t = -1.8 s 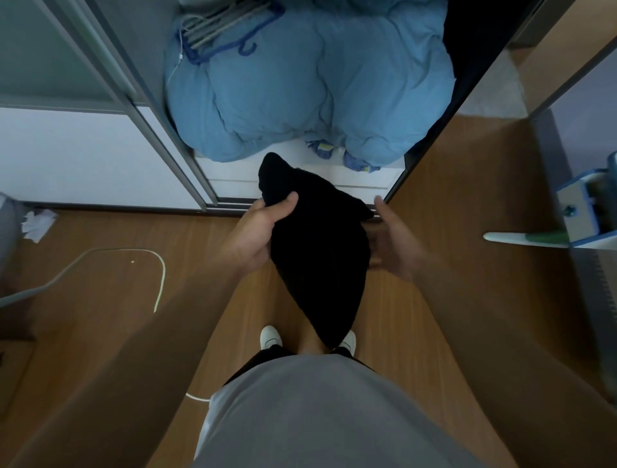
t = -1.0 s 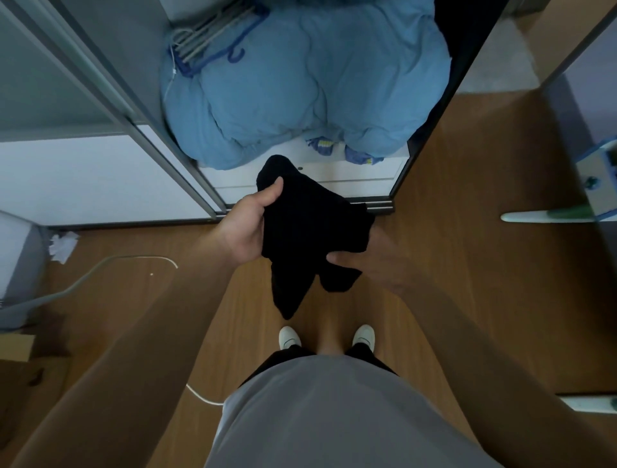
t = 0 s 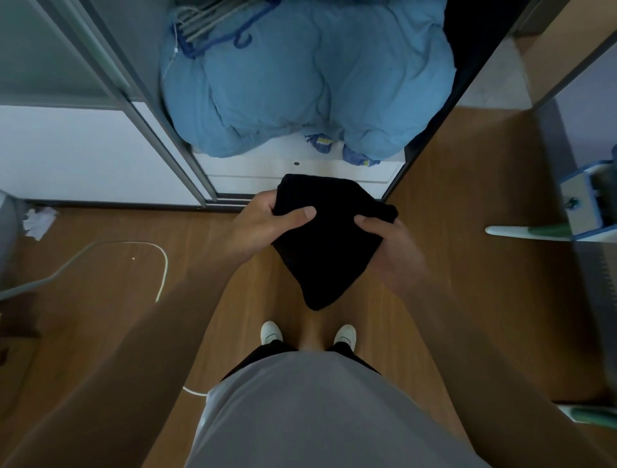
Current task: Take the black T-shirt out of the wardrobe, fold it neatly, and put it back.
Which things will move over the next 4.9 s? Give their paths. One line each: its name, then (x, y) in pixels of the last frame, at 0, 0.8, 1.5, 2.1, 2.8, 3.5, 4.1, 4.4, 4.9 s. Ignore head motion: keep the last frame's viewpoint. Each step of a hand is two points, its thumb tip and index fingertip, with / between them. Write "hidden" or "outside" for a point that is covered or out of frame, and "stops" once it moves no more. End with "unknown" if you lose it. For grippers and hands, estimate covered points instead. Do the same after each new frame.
black T-shirt: (329, 232) (314, 240) (311, 233) (308, 220) (256, 237) (215, 239) (208, 237) (236, 206) (244, 212)
left hand: (312, 208)/(313, 208) (297, 183)/(306, 173) (284, 187)/(290, 193) (271, 183)/(271, 178) (235, 167)/(242, 174) (185, 216)/(192, 198) (158, 174)/(193, 175) (207, 166)/(225, 159) (200, 143)/(233, 160)
right hand: (351, 221)/(341, 211) (339, 218)/(336, 202) (348, 211)/(342, 213) (352, 194)/(355, 185) (279, 222)/(297, 184) (253, 208)/(267, 202) (247, 144)/(243, 153) (314, 109)/(282, 131) (306, 208)/(299, 203)

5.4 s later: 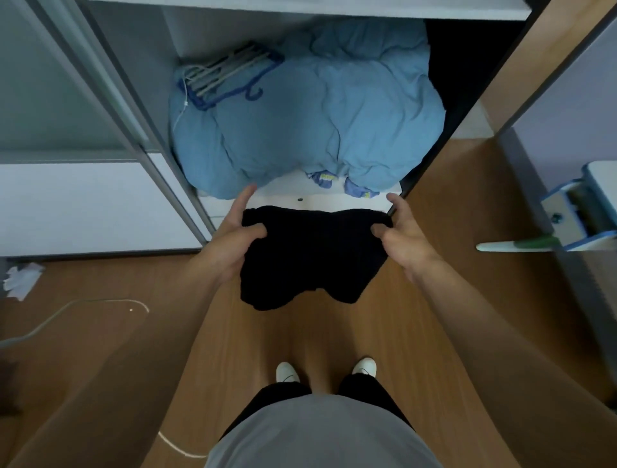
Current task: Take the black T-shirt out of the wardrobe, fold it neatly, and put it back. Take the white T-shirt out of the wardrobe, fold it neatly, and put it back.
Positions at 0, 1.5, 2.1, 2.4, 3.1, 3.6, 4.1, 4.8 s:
black T-shirt: (311, 253) outside outside outside stops
white printed T-shirt: outside outside outside outside (371, 4) (374, 59) (375, 153) (357, 213)
left hand: (267, 235)/(263, 189) outside outside outside outside outside (376, 83)/(382, 99) (426, 119)/(426, 124)
right hand: (372, 227)/(380, 195) outside outside outside outside outside/(451, 12) (416, 88)/(410, 89) (451, 145)/(445, 141)

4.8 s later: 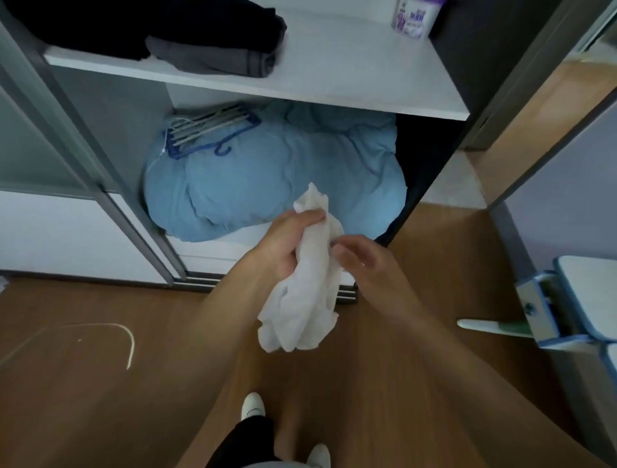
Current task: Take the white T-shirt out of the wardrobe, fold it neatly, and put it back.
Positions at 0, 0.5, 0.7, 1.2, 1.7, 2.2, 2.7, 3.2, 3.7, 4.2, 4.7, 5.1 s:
white printed T-shirt: (304, 280) (312, 273) (325, 286) (284, 303) (270, 280) (287, 273) (274, 286) (276, 308) (280, 310) (276, 329) (270, 336) (274, 322)
left hand: (323, 214)/(328, 217) (330, 220)/(344, 229) (319, 216)/(334, 224) (290, 227)/(278, 238) (179, 235)/(195, 237) (172, 214)/(191, 220) (221, 240)/(199, 248) (191, 279)/(170, 288) (227, 275)/(191, 301) (276, 303)/(274, 323) (282, 325)/(283, 322) (272, 299)/(290, 300)
right hand: (334, 247)/(330, 241) (394, 260)/(394, 286) (413, 256)/(404, 271) (354, 243)/(340, 255) (317, 245)/(312, 248) (308, 250)/(325, 264) (375, 257)/(375, 269) (333, 319)/(339, 303) (333, 292)/(341, 314) (273, 306)/(273, 307) (286, 307)/(271, 282) (269, 304)/(274, 280)

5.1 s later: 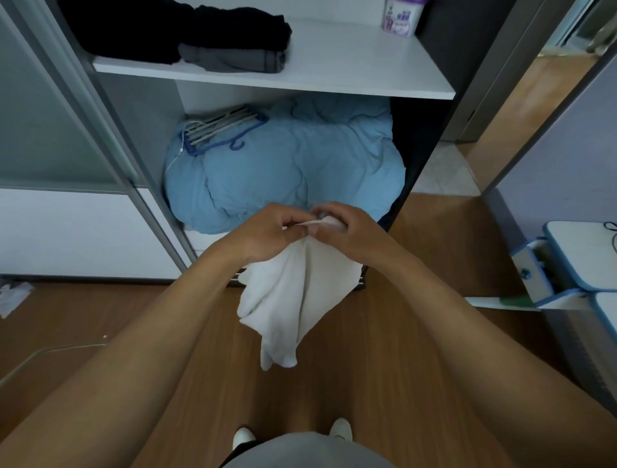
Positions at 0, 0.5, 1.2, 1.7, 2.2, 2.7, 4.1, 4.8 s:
white printed T-shirt: (297, 287) (312, 268) (294, 270) (263, 267) (257, 270) (257, 319) (297, 272) (288, 277)
left hand: (310, 228)/(324, 227) (284, 237)/(289, 226) (236, 239)/(249, 244) (205, 235)/(222, 237) (177, 226)/(199, 227) (209, 238)/(228, 235) (277, 243)/(287, 253) (263, 207)/(272, 218)
right hand: (309, 229)/(309, 217) (306, 210)/(317, 209) (310, 194)/(295, 195) (308, 212)/(291, 210) (236, 234)/(254, 242) (269, 258)/(254, 259) (314, 182)/(308, 171) (338, 221)/(327, 232)

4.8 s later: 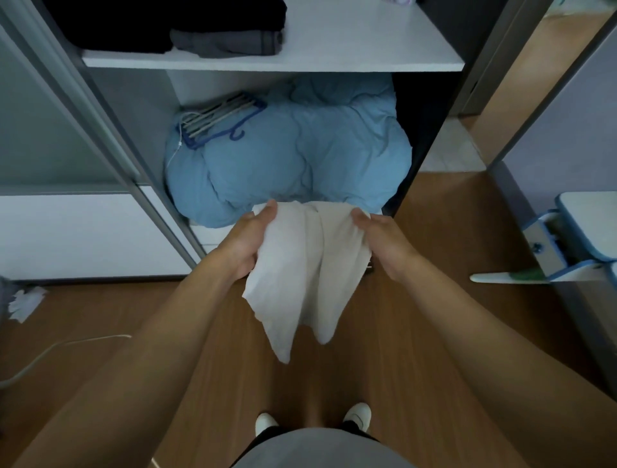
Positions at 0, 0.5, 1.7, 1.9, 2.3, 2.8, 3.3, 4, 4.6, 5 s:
white printed T-shirt: (306, 268) (302, 245) (299, 289) (312, 294) (291, 275) (302, 291) (291, 281) (324, 302) (310, 302) (290, 294)
left hand: (275, 198)/(284, 209) (275, 187)/(287, 204) (264, 238)/(278, 240) (275, 254)/(270, 226) (277, 246)/(289, 234) (270, 248)/(273, 231) (255, 248)/(264, 239) (266, 244)/(274, 234) (271, 248)/(278, 255) (251, 243)/(271, 257)
right hand: (353, 209)/(342, 220) (334, 223)/(329, 220) (315, 255)/(317, 245) (321, 248)/(320, 248) (298, 264)/(309, 247) (319, 253)/(322, 241) (331, 264)/(337, 235) (337, 270)/(322, 266) (362, 222)/(336, 226) (318, 264)/(319, 264)

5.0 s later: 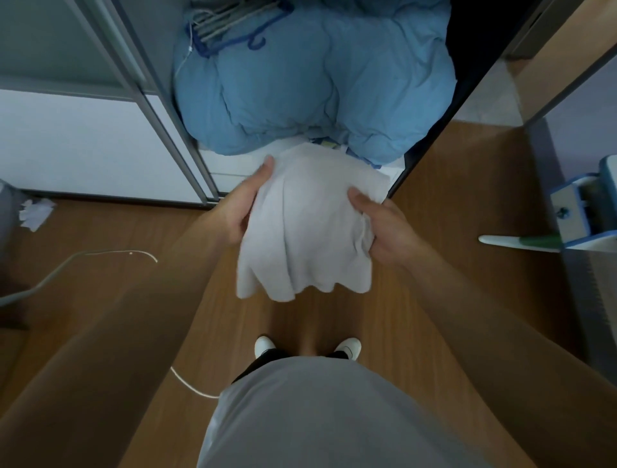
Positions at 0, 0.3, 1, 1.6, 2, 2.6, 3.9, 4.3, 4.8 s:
white printed T-shirt: (310, 222) (332, 233) (330, 210) (310, 198) (282, 128) outside outside outside outside
left hand: (273, 160)/(293, 180) (296, 225)/(305, 199) (282, 205)/(295, 183) (253, 186)/(273, 146) (204, 108)/(228, 89) outside outside outside outside
right hand: (346, 191)/(343, 194) (357, 188)/(354, 188) (389, 166)/(389, 147) (363, 186)/(354, 169) (357, 111)/(350, 108) outside outside outside outside

